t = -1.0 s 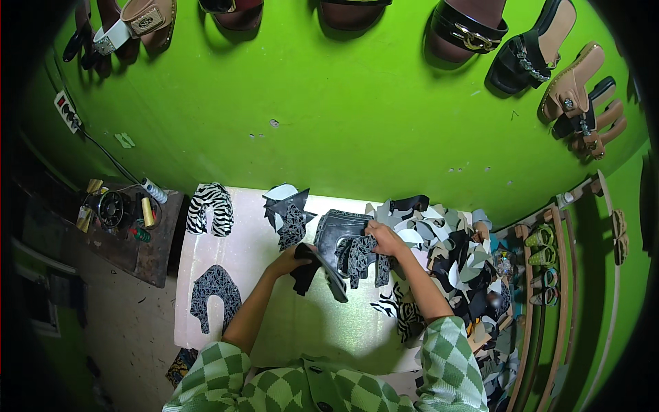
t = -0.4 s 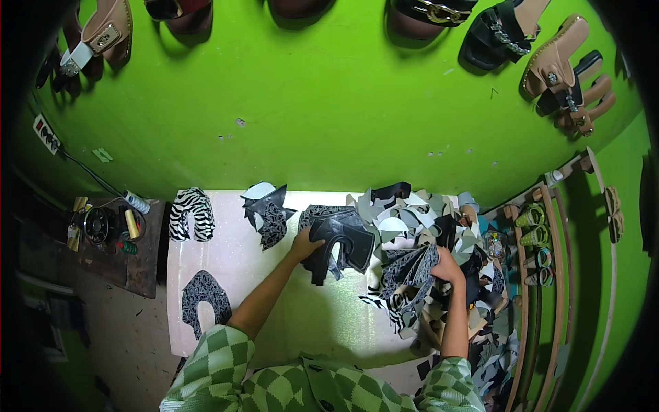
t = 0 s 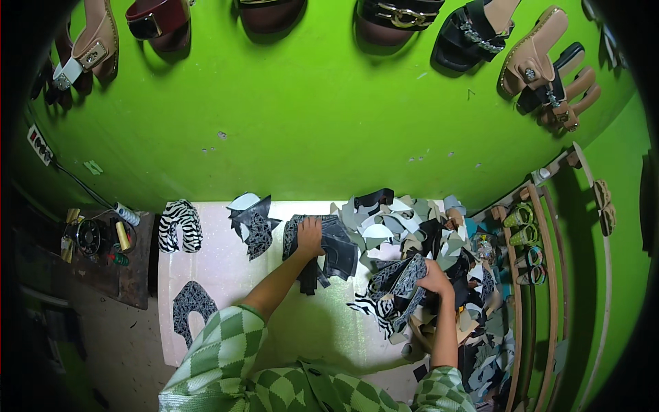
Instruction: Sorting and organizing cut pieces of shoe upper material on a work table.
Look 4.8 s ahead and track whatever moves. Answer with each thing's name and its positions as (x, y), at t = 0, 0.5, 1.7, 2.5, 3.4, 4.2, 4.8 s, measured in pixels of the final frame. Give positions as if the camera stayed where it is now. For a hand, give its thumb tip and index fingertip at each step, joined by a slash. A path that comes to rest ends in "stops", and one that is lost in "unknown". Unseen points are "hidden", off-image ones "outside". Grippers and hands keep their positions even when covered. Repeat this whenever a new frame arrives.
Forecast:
stack of black shoe upper pieces: (329, 250) (317, 260) (283, 279) (306, 246) (272, 282) (278, 286) (292, 285)
stack of grey patterned shoe upper pieces: (399, 280) (393, 280) (327, 254) (379, 270) (309, 246) stops
left hand: (322, 251)/(319, 219) (304, 256)/(305, 235) (274, 271)/(274, 254) (304, 240)/(307, 223) (261, 267)/(255, 253) (267, 271)/(263, 257) (281, 270)/(278, 259)
right hand: (415, 283)/(412, 264) (406, 276)/(403, 257) (349, 243)/(342, 234) (400, 265)/(399, 254) (317, 237)/(311, 229) (324, 242)/(314, 233) (323, 239)/(317, 230)

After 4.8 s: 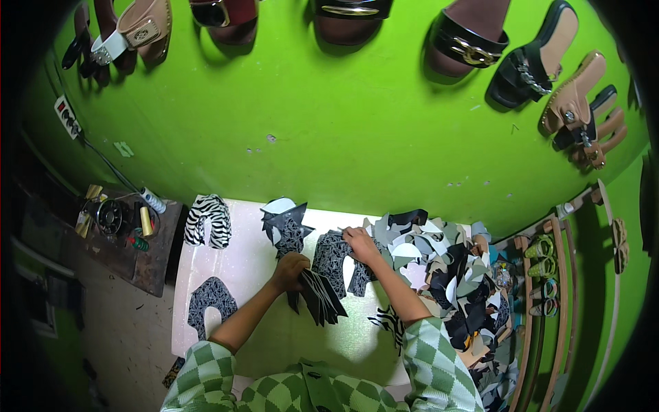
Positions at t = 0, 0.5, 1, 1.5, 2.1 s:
stack of black shoe upper pieces: (317, 294) (306, 296) (302, 295) (325, 269) (347, 251)
stack of grey patterned shoe upper pieces: (340, 257) (340, 260) (340, 265) (380, 291) (351, 308)
left hand: (308, 278)/(307, 266) (298, 275)/(293, 265) (294, 273)/(289, 266) (316, 258)/(320, 242) (325, 259)/(328, 240)
right hand: (351, 251)/(347, 241) (357, 261)/(349, 246) (352, 253)/(349, 248) (402, 281)/(401, 271) (362, 303)/(353, 279)

